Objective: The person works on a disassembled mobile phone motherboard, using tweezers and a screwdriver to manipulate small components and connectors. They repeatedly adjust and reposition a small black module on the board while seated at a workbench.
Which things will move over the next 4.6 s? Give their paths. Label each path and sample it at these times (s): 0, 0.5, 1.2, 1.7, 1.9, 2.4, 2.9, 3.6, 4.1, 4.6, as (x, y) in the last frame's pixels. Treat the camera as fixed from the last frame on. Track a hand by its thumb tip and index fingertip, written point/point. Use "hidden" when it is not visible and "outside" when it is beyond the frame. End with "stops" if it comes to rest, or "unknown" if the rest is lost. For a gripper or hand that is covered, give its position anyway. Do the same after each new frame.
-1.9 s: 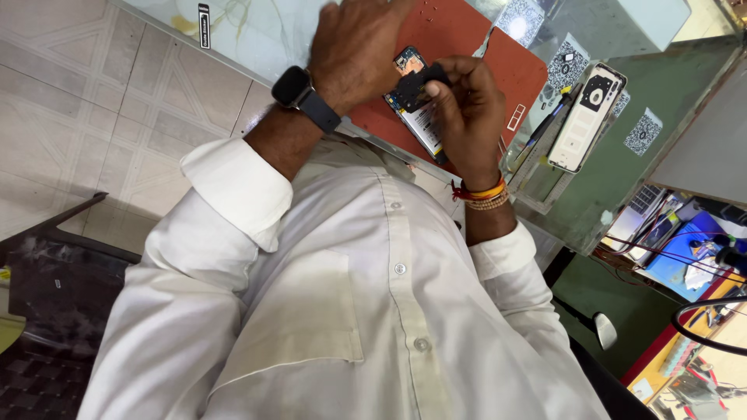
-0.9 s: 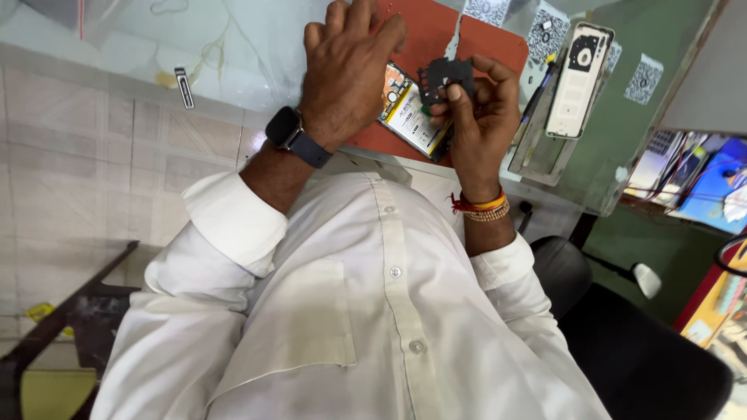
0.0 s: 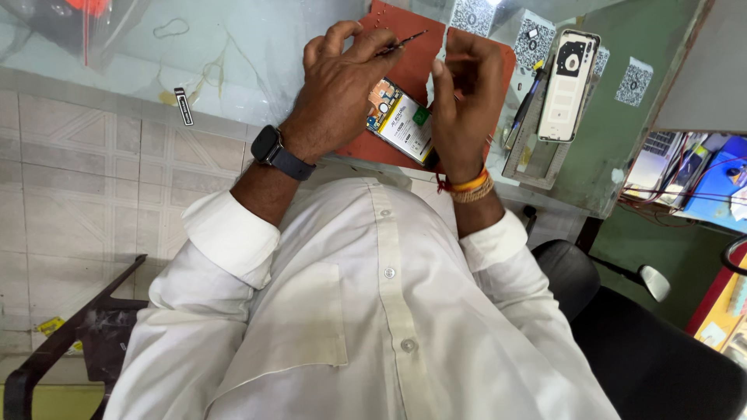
black plastic motherboard cover: (403, 43) (402, 45) (402, 45) (380, 65) (376, 103) (381, 110) (381, 114) (379, 110) stops
left hand: (371, 80)/(401, 51) (371, 93)/(396, 55) (373, 97)/(395, 54) (358, 86)/(384, 68) (349, 108)/(356, 49) (366, 106)/(370, 90) (365, 109)/(372, 93) (361, 113)/(369, 94) (365, 107)/(373, 87) (361, 108)/(372, 87)
right hand: (437, 61)/(454, 42) (385, 136)/(374, 121) (383, 133)/(373, 119) (390, 134)/(374, 118) (394, 134)/(383, 123) (397, 133)/(393, 129) (398, 133)/(391, 127) (400, 133)/(386, 123) (402, 128)/(388, 119) (415, 134)/(389, 119)

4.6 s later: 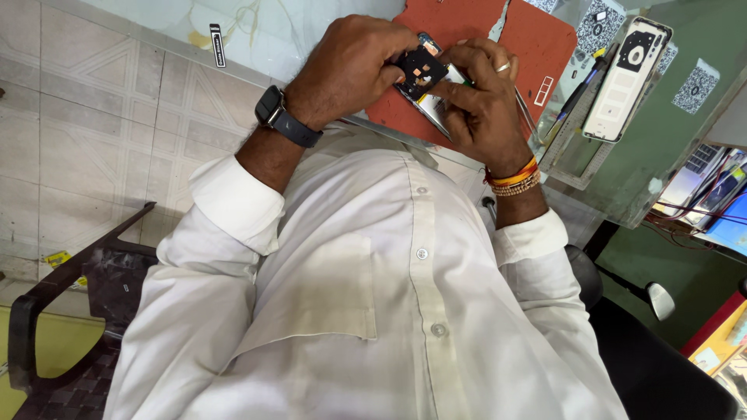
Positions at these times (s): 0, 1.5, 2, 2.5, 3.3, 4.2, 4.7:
black plastic motherboard cover: (420, 72) (422, 77) (414, 77) (408, 79) (404, 81) (405, 80) (406, 74)
opened phone with exposed battery: (439, 90) (435, 103) (425, 103) (421, 105) stops
left hand: (401, 72)/(416, 50) (400, 65)/(412, 54) (397, 68)/(404, 55) (401, 68)/(401, 55) (391, 76)/(396, 60) (393, 71)/(397, 50) (387, 65)/(399, 41)
right hand: (453, 108)/(428, 89) (446, 111)/(429, 97) (432, 106)/(420, 96) (430, 110)/(414, 100) (429, 112)/(408, 103) (411, 88)/(422, 67) (416, 82)/(429, 60)

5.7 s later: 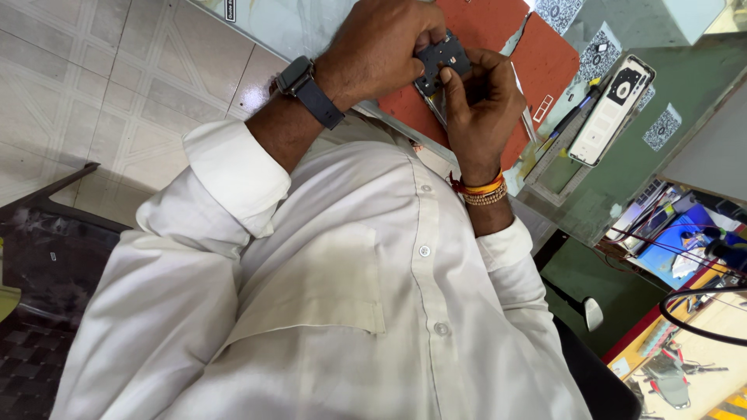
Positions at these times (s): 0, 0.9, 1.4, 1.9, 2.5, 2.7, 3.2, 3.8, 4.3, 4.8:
left hand: (420, 61)/(437, 37) (421, 60)/(433, 36) (419, 60)/(431, 35) (421, 46)/(430, 36) (420, 42)/(431, 32) (425, 36)/(431, 33) (427, 35)/(431, 31) (419, 54)/(426, 39) (423, 54)/(429, 38) (426, 51)/(430, 33)
right hand: (445, 68)/(465, 56) (438, 69)/(468, 50) (444, 62)/(465, 48) (459, 57)/(462, 50) (458, 62)/(464, 54) (458, 63)/(464, 55) (459, 61)/(465, 52) (457, 62)/(462, 53) (460, 58)/(465, 49) (460, 54)/(471, 38)

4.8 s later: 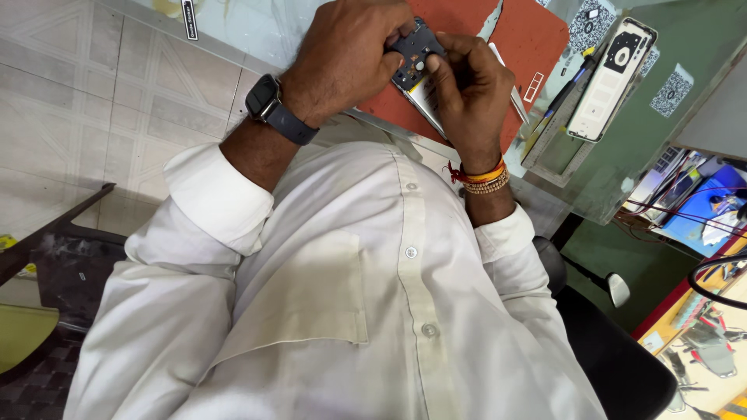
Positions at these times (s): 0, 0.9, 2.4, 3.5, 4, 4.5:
left hand: (398, 55)/(399, 37) (402, 51)/(404, 29) (405, 58)/(405, 32) (408, 54)/(411, 25) (409, 48)/(413, 20) (409, 44)/(419, 9)
right hand: (431, 54)/(440, 38) (407, 72)/(442, 42) stops

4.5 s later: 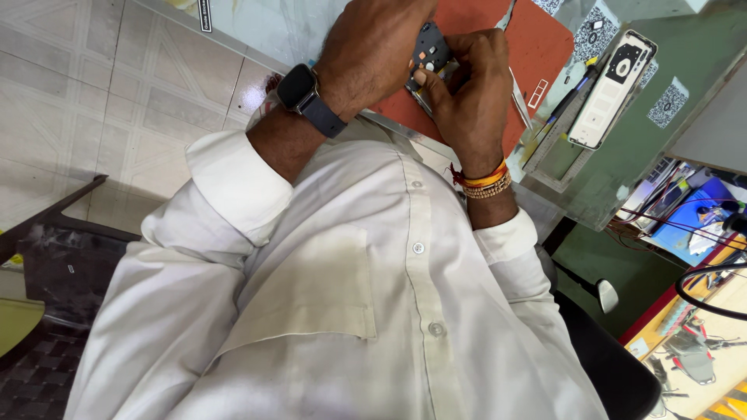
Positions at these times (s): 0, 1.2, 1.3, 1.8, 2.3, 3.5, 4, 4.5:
black plastic motherboard cover: (427, 52) (424, 29) (423, 27) (433, 30) (432, 30) (386, 26) (399, 12) (397, 9)
opened phone with exposed battery: (440, 82) (446, 60) (446, 58) (454, 61) (451, 61) (411, 58) (422, 42) (419, 37)
left hand: (418, 42)/(430, 8) (407, 5)/outside (392, 3)/outside (385, 53)/(400, 41) (384, 53)/(403, 34) (366, 31)/(382, 11) (379, 62)/(393, 36) (380, 66)/(389, 40)
right hand: (413, 72)/(446, 47) (434, 83)/(419, 45) (436, 79)/(420, 42) (438, 75)/(426, 42) (437, 82)/(410, 46) (401, 60)/(385, 29) (401, 58)/(402, 3) (397, 47)/outside

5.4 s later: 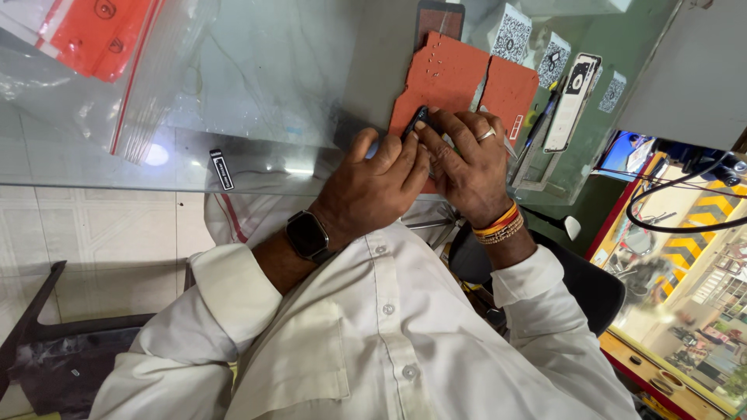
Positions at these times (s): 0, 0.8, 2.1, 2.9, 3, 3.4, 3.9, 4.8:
black plastic motherboard cover: (416, 124) (413, 141) (426, 147) (425, 138) stops
opened phone with exposed battery: (439, 144) (438, 158) (450, 168) (443, 160) stops
left hand: (415, 169)/(419, 145) (409, 162)/(417, 114) (409, 176)/(411, 152) (411, 174)/(402, 162) (411, 175)/(403, 163) (405, 183)/(402, 164) (411, 182)/(408, 164) (416, 181)/(407, 163)
right hand: (424, 146)/(419, 119) (417, 147)/(422, 113) (423, 127)/(418, 124) (425, 127)/(435, 100) (422, 125)/(435, 101) (422, 122)/(434, 109) (432, 116)/(440, 106) (431, 116)/(439, 107)

